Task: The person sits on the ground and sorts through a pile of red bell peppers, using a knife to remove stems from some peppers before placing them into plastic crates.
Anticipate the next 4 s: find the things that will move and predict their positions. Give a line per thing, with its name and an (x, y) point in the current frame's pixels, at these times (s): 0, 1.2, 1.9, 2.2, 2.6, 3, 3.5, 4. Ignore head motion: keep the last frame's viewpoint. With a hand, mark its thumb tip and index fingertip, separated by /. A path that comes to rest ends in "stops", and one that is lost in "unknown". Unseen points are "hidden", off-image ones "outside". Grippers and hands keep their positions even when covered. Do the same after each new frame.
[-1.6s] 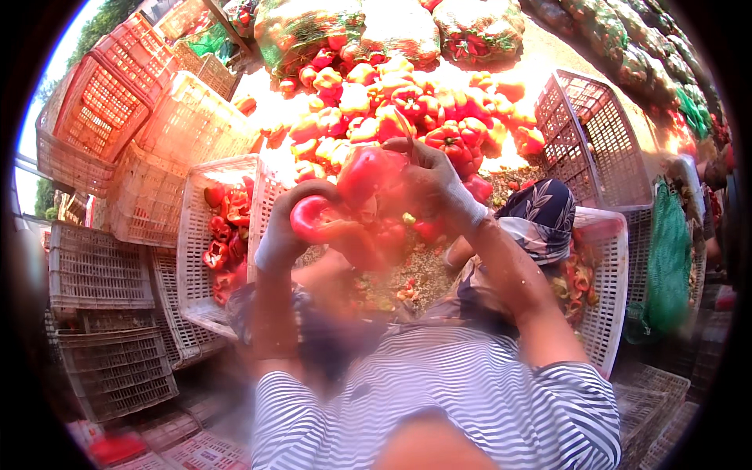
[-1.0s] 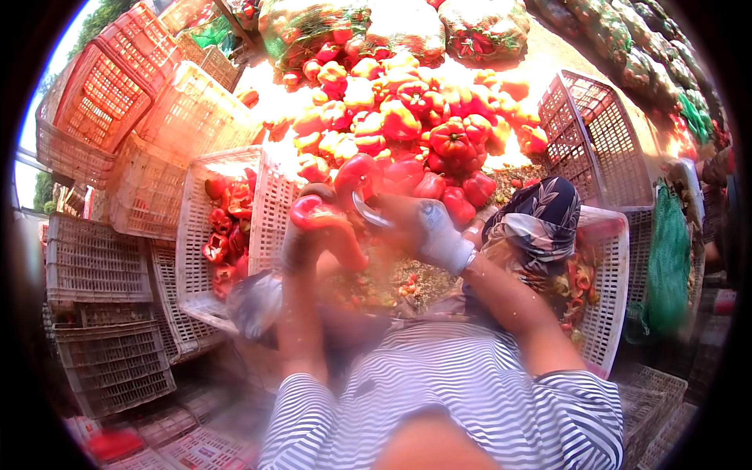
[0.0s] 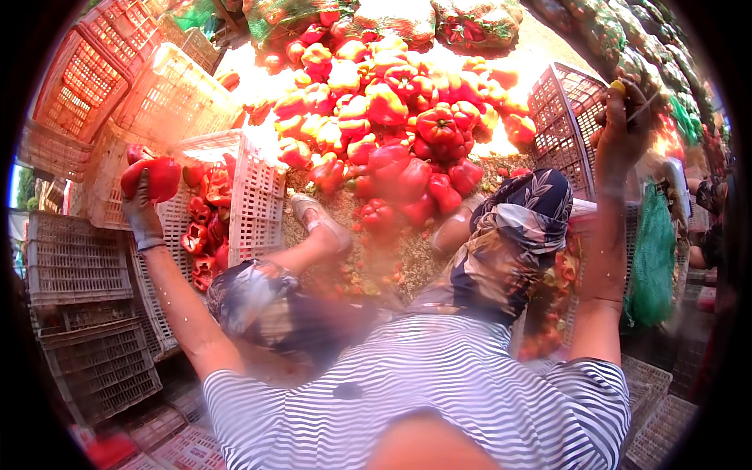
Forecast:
small curved knife: (640, 109) (420, 142) (414, 167) (403, 197) (393, 190) (381, 181) (414, 171) hidden
red bell pepper: hidden (383, 151) (384, 152) (357, 158) (375, 173) (368, 193) (380, 205) (366, 219)
left hand: (154, 175)/(150, 165) (395, 157)/(384, 141) (394, 172)/(371, 137) (373, 170)/(362, 142) (382, 195)/(366, 154) (373, 203)/(367, 172) (365, 213)/(375, 201) (332, 215)/(347, 208)
right hand: (613, 92)/(615, 83) (430, 166)/(430, 151) (407, 186)/(408, 200) (404, 214)/(408, 228) (395, 198)/(395, 135) (389, 217)/(379, 177) (404, 215)/(404, 185) (406, 232)/(401, 174)

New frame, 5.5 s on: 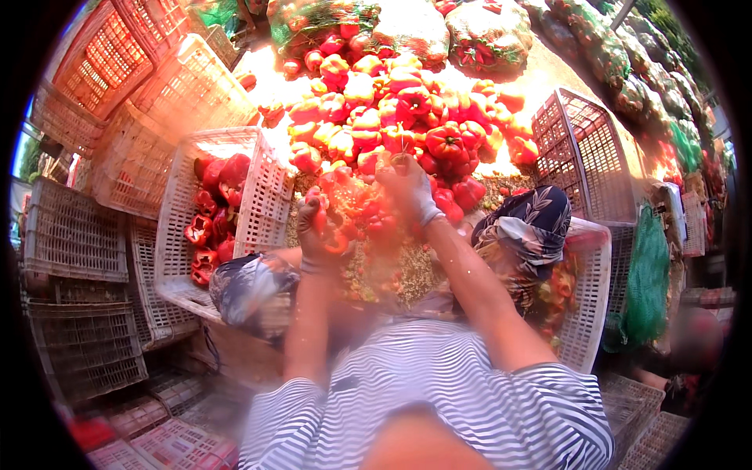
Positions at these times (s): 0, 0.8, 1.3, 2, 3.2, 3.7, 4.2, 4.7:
small curved knife: (403, 148) hidden hidden hidden (452, 145) (419, 187) hidden hidden
red bell pepper: (337, 215) (215, 190) hidden hidden hidden hidden hidden hidden
red bell pepper: hidden hidden hidden (337, 176) (410, 206) (401, 187) (405, 191) (393, 194)
pepper stem with core: (397, 168) (346, 172) (360, 183) (509, 126) hidden hidden hidden hidden
left hand: (314, 199)/(329, 184) (236, 175)/(211, 158) (351, 177)/(348, 175) (354, 195)/(337, 179) (417, 210)/(407, 190) (409, 198)/(388, 170) (415, 202)/(387, 173) (369, 191)/(390, 182)
right hand: (378, 175)/(390, 163) (343, 181)/(348, 164) (362, 187)/(368, 176) (522, 115)/(514, 114) (443, 159)/(440, 165) (411, 205)/(413, 213) (422, 229)/(423, 237) (410, 229)/(407, 236)

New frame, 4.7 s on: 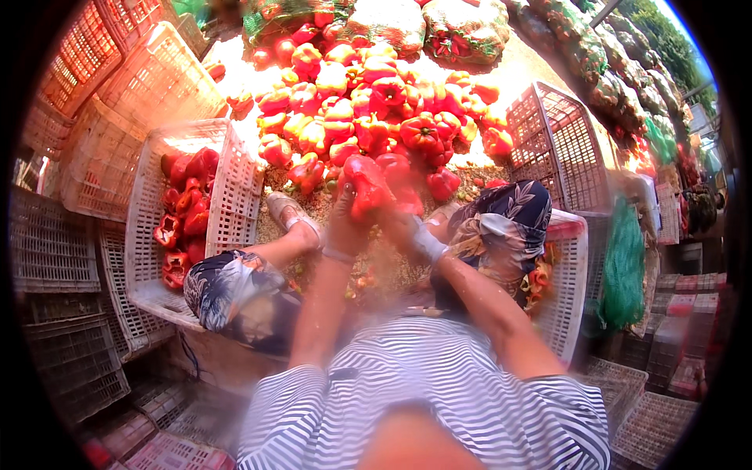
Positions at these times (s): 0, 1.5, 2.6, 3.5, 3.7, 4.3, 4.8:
small curved knife: hidden hidden (332, 222) (334, 209) (334, 201) hidden hidden
red bell pepper: (368, 187) (379, 227) (314, 204) (324, 208) (319, 204) (320, 196) (333, 206)
left hand: (344, 184)/(365, 175) (385, 236)/(390, 201) (312, 202)/(331, 181) (315, 207)/(337, 191) (321, 205)/(326, 186) (321, 196)/(314, 175) (328, 205)/(323, 181)
right hand: (386, 222)/(382, 229) (420, 171)/(410, 171) (348, 227)/(323, 191) (345, 216)/(331, 196) (339, 213)/(331, 192) (331, 202)/(332, 187) (345, 236)/(342, 216)

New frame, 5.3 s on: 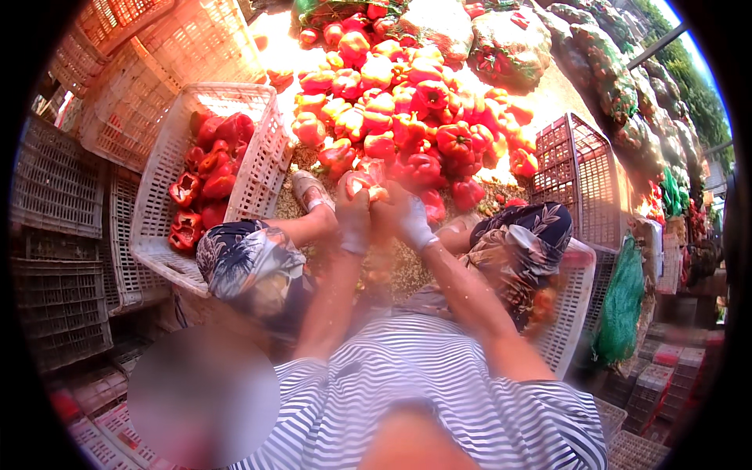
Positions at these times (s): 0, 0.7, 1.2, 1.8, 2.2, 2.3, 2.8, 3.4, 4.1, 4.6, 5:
small curved knife: hidden (439, 136) (426, 151) (410, 170) (418, 177) (417, 180) (448, 161) (537, 144) (530, 127) (543, 128) (529, 132)
red bell pepper: (365, 188) (196, 145) hidden hidden hidden hidden hidden hidden hidden hidden hidden
green pepper stem with core: hidden (414, 138) (374, 183) (382, 182) (381, 193) (381, 197) (427, 170) (515, 156) hidden hidden hidden
red pepper piece: hidden hidden hidden hidden hidden hidden hidden (360, 190) (287, 125) (218, 109) hidden
left hand: (360, 190)/(352, 171) (187, 142)/(181, 132) (379, 168)/(377, 160) (365, 170)/(382, 167) (395, 195)/(391, 182) (396, 205)/(393, 189) (360, 192)/(357, 173) (340, 190)/(336, 170) (275, 141)/(270, 136) (219, 124)/(203, 109) (365, 201)/(347, 183)
right hand: (373, 205)/(382, 193) (410, 144)/(399, 143) (383, 183)/(374, 175) (387, 190)/(383, 178) (398, 184)/(396, 184) (397, 189)/(397, 189) (444, 158)/(427, 165) (524, 132)/(513, 133) (515, 123)/(500, 123) (528, 124)/(512, 121) (513, 129)/(497, 129)

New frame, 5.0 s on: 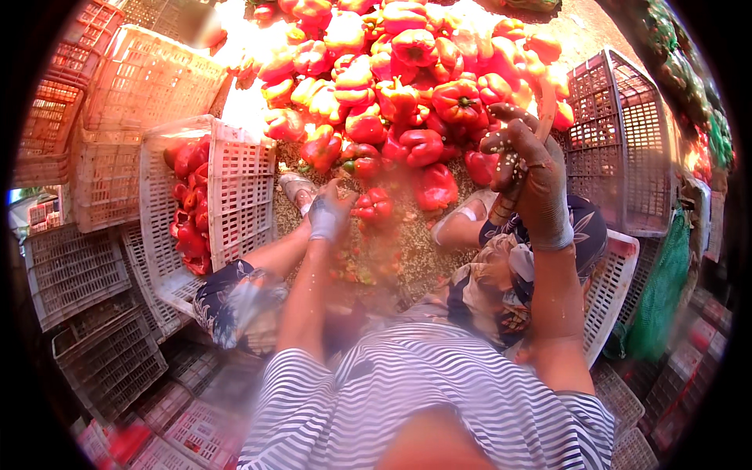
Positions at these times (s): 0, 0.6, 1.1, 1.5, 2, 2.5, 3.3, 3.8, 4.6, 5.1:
small curved knife: (545, 117) (510, 141) (430, 146) (455, 170) (493, 211) (534, 261) hidden hidden hidden hidden
red bell pepper with green patch: (362, 161) (354, 160) (382, 168) (358, 182) (358, 201) (534, 256) (566, 315) (590, 340) (565, 349) (558, 363)
left hand: (357, 196)/(335, 177) (354, 157)/(344, 152) (392, 195)/(354, 121) (355, 208)/(368, 157) (344, 218)/(364, 168) (505, 280)/(530, 216) (555, 333)/(589, 274) (575, 367)/(598, 324) (546, 357)/(576, 321) (547, 375)/(565, 342)
right hand: (516, 118)/(493, 112) (476, 156)/(461, 146) (412, 192)/(413, 145) (414, 184)/(419, 137) (428, 212)/(422, 181) (544, 288)/(582, 260) (577, 315)/(626, 320) (572, 321)/(593, 309) (565, 355)/(597, 350) (561, 332)/(595, 326)

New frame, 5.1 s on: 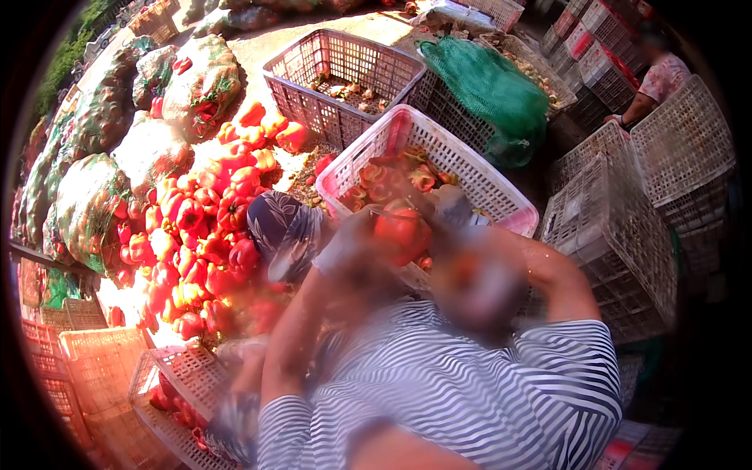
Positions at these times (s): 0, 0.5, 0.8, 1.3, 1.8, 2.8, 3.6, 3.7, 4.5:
small curved knife: hidden hidden (412, 231) (424, 211) (433, 197) hidden (223, 259) (226, 261) hidden
red bell pepper with green patch: (401, 233) (395, 213) (391, 216) (390, 219) (400, 213) (201, 282) (225, 315) (228, 310) (234, 319)
left hand: (405, 248)/(403, 216) (401, 235)/(390, 191) (397, 240)/(387, 195) (391, 240)/(387, 203) (394, 222)/(384, 196) (198, 295)/(197, 278) (226, 323)/(223, 314) (229, 322)/(226, 312) (239, 323)/(239, 314)
right hand: (420, 214)/(404, 179) (453, 202)/(458, 168) (429, 227)/(412, 188) (423, 204)/(397, 178) (445, 207)/(442, 179) (285, 292)/(260, 258) (230, 295)/(233, 289) (232, 292)/(236, 288) (240, 316)/(224, 298)

